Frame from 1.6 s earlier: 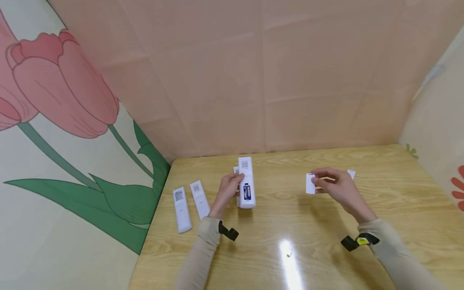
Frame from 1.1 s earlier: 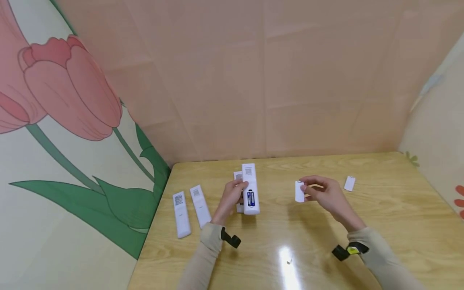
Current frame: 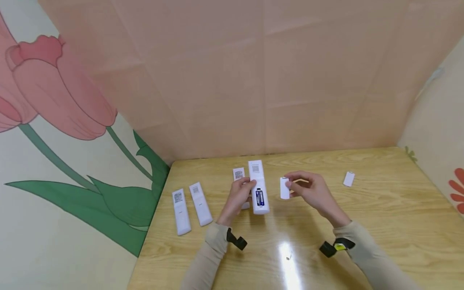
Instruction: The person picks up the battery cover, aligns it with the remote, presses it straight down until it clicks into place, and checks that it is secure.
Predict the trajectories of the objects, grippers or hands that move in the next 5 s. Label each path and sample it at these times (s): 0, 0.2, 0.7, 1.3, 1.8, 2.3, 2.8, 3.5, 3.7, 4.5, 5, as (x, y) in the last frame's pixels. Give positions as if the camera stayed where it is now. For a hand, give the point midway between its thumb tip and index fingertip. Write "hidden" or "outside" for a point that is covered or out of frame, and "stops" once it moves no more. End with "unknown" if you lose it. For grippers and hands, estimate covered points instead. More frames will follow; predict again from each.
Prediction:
white remote with blue batteries: (259, 188) (259, 187) (261, 187) (264, 188) (266, 188) (268, 189) (269, 189) stops
white battery cover: (285, 188) (283, 189) (280, 189) (276, 191) (275, 193) (271, 195) stops
left hand: (264, 180) (264, 180) (267, 179) (269, 180) (272, 181) (274, 181) (274, 181) (274, 181) (274, 181) (276, 180) (276, 177)
right hand: (294, 181) (292, 181) (289, 181) (286, 184) (284, 185) (281, 187) (280, 191) (280, 191) (279, 191) (280, 191) (283, 185)

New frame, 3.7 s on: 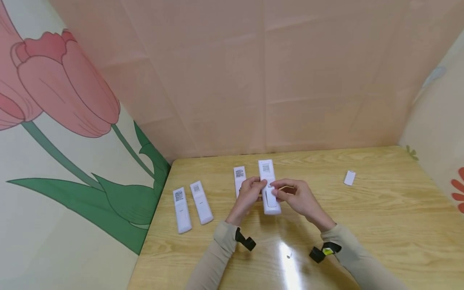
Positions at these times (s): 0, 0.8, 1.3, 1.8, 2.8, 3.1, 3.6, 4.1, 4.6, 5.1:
white remote with blue batteries: (269, 187) (271, 187) (271, 184) (271, 184) (268, 187) (263, 186) (253, 183) (246, 184) (236, 185) (228, 187)
white battery cover: (271, 197) (272, 198) (273, 197) (273, 196) (270, 199) (265, 198) (256, 195) (249, 196) (239, 197) (231, 199)
left hand: (275, 180) (277, 179) (277, 176) (276, 176) (273, 177) (266, 177) (256, 174) (247, 175) (238, 177) (230, 180)
right hand: (280, 190) (281, 190) (284, 184) (282, 186) (281, 189) (276, 192) (270, 198) (263, 198) (253, 199) (246, 201)

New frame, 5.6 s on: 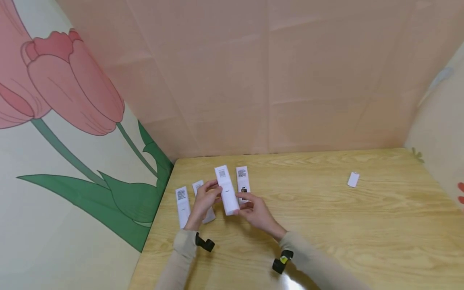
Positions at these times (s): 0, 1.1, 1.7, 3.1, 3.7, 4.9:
left hand: (229, 184) (229, 192) (228, 194) (229, 192) (239, 187) (252, 183)
right hand: (244, 204) (240, 208) (237, 208) (246, 204) (270, 192) (298, 180)

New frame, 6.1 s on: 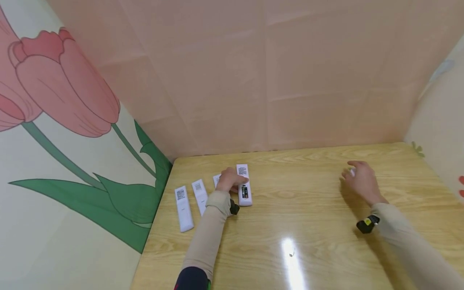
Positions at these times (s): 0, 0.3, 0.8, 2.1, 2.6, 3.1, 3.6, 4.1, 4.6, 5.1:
white remote with black batteries: (244, 185) (245, 185) (244, 184) (246, 183) (247, 182) (250, 182) (253, 182) (257, 183) (260, 183) (263, 184)
white battery cover: (353, 172) (354, 172) (355, 174) (356, 178) (350, 177) (341, 176) (330, 175) (320, 177) (310, 179) (301, 184)
left hand: (252, 181) (252, 180) (252, 181) (253, 177) (253, 175) (257, 175) (259, 174) (262, 174) (265, 174) (269, 174)
right hand: (355, 168) (360, 168) (362, 173) (365, 174) (360, 172) (352, 169) (342, 167) (332, 168) (321, 172) (311, 176)

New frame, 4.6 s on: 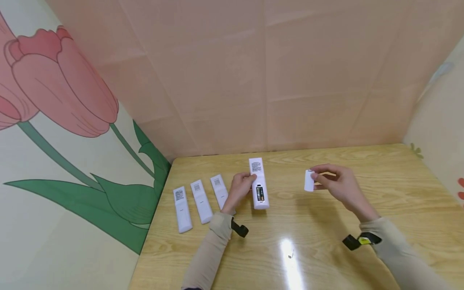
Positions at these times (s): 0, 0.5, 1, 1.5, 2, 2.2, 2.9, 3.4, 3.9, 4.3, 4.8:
white remote with black batteries: (259, 184) (262, 184) (267, 188) (273, 190) stops
white battery cover: (310, 180) (300, 185) (292, 188) (285, 193) (280, 199) (278, 201) stops
left hand: (264, 175) (268, 175) (272, 179) (279, 181) stops
right hand: (320, 173) (311, 177) (302, 181) (295, 186) (290, 190) (289, 192) (288, 194) (288, 194) stops

